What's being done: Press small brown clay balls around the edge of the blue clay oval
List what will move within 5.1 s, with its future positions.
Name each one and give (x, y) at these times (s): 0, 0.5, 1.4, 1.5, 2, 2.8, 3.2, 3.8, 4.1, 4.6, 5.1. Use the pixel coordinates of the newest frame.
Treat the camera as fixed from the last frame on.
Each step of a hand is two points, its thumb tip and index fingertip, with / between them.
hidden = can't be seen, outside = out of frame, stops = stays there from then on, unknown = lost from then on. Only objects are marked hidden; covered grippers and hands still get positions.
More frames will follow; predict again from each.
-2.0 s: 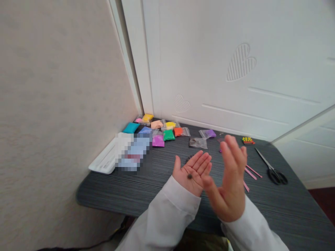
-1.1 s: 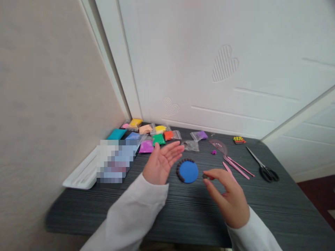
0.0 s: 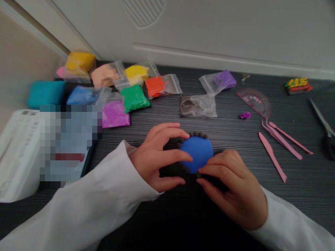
small brown clay ball: (199, 176) (205, 166) (217, 153) (218, 152) (224, 144) (201, 178) (195, 179) (206, 178) (195, 177) (192, 179) (200, 174)
left hand: (184, 177)/(191, 160) (176, 170)/(190, 154) (182, 170)/(186, 160) (182, 170)/(187, 160) (182, 171)/(188, 165) (182, 172)/(188, 166) (182, 171)/(189, 166) (184, 175)/(190, 166) (182, 172)/(189, 166) stops
right hand: (204, 182)/(200, 173) (210, 171)/(206, 163) (242, 139)/(238, 130) (241, 140)/(237, 130) (227, 151)/(223, 141) (205, 184)/(202, 176) (196, 187)/(197, 177) (197, 183)/(198, 175) (195, 184)/(194, 175) (194, 187)/(196, 174) (204, 180)/(199, 173)

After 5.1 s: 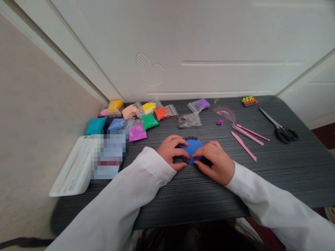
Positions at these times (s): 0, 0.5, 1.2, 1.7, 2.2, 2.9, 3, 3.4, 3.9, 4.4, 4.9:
left hand: (185, 164)/(188, 158) (186, 163)/(189, 159) (185, 163)/(188, 159) (186, 163)/(188, 159) (186, 163)/(188, 159) (186, 164)/(188, 157) (186, 164)/(189, 157) (187, 164)/(189, 158) (187, 164)/(190, 158) (185, 162)/(188, 154) (178, 147)/(182, 139)
right hand: (198, 162)/(194, 158) (198, 164)/(193, 162) (194, 168)/(193, 163) (194, 168)/(193, 163) (194, 168)/(193, 163) (194, 169)/(193, 161) (194, 169)/(193, 161) (194, 166)/(193, 162) stops

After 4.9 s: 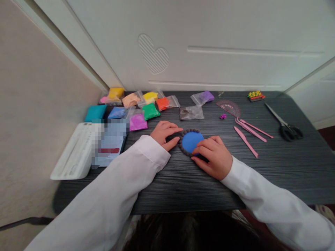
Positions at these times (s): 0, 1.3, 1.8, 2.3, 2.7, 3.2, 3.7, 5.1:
clear bag of brown clay: (191, 113) (191, 112) (192, 113) (188, 114) (186, 112) (186, 109) (193, 106) (189, 106)
left hand: (179, 139)/(183, 131) (185, 118)/(186, 109) (184, 120)/(186, 108) (182, 116)/(179, 106) (182, 114)/(178, 107) (179, 112)/(175, 102) (177, 106)/(174, 100) (189, 116)/(186, 119)
right hand: (195, 159)/(193, 155) (202, 115)/(200, 113) (202, 115)/(201, 111) (197, 115)/(197, 113) (196, 110)/(195, 113) (198, 111)/(194, 110) (199, 109)/(199, 105) (191, 116)/(188, 116)

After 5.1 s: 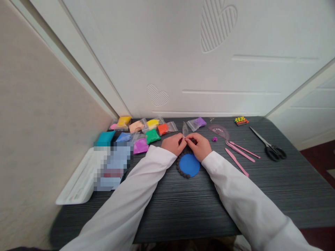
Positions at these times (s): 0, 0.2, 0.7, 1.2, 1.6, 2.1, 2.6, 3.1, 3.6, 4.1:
clear bag of brown clay: (185, 132) (185, 131) (186, 132) (190, 133) (186, 132) (187, 133) (190, 134) (192, 137) (191, 137) (190, 136)
left hand: (185, 140)/(183, 142) (185, 141)/(183, 143) (186, 141)/(185, 145) (184, 139)/(182, 142) (185, 140)/(185, 129) (183, 139)/(188, 130) (187, 141)/(188, 129) (185, 142)/(187, 130) (184, 141)/(186, 134) (181, 141)/(181, 129)
right hand: (188, 140)/(185, 140) (188, 141)/(185, 140) (189, 140)/(187, 140) (192, 138)/(192, 138) (189, 141)/(187, 140) (189, 140)/(188, 139) (195, 135)/(197, 134) stops

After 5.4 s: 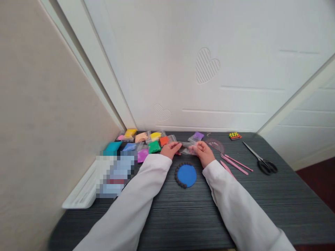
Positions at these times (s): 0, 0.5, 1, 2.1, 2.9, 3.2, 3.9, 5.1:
right hand: (194, 147)/(196, 146) (195, 147)/(198, 147) (195, 146)/(189, 147) (191, 150)/(188, 151) (192, 150)/(189, 148) (192, 151)/(188, 147) (191, 152)/(186, 148) (188, 152)/(186, 146)

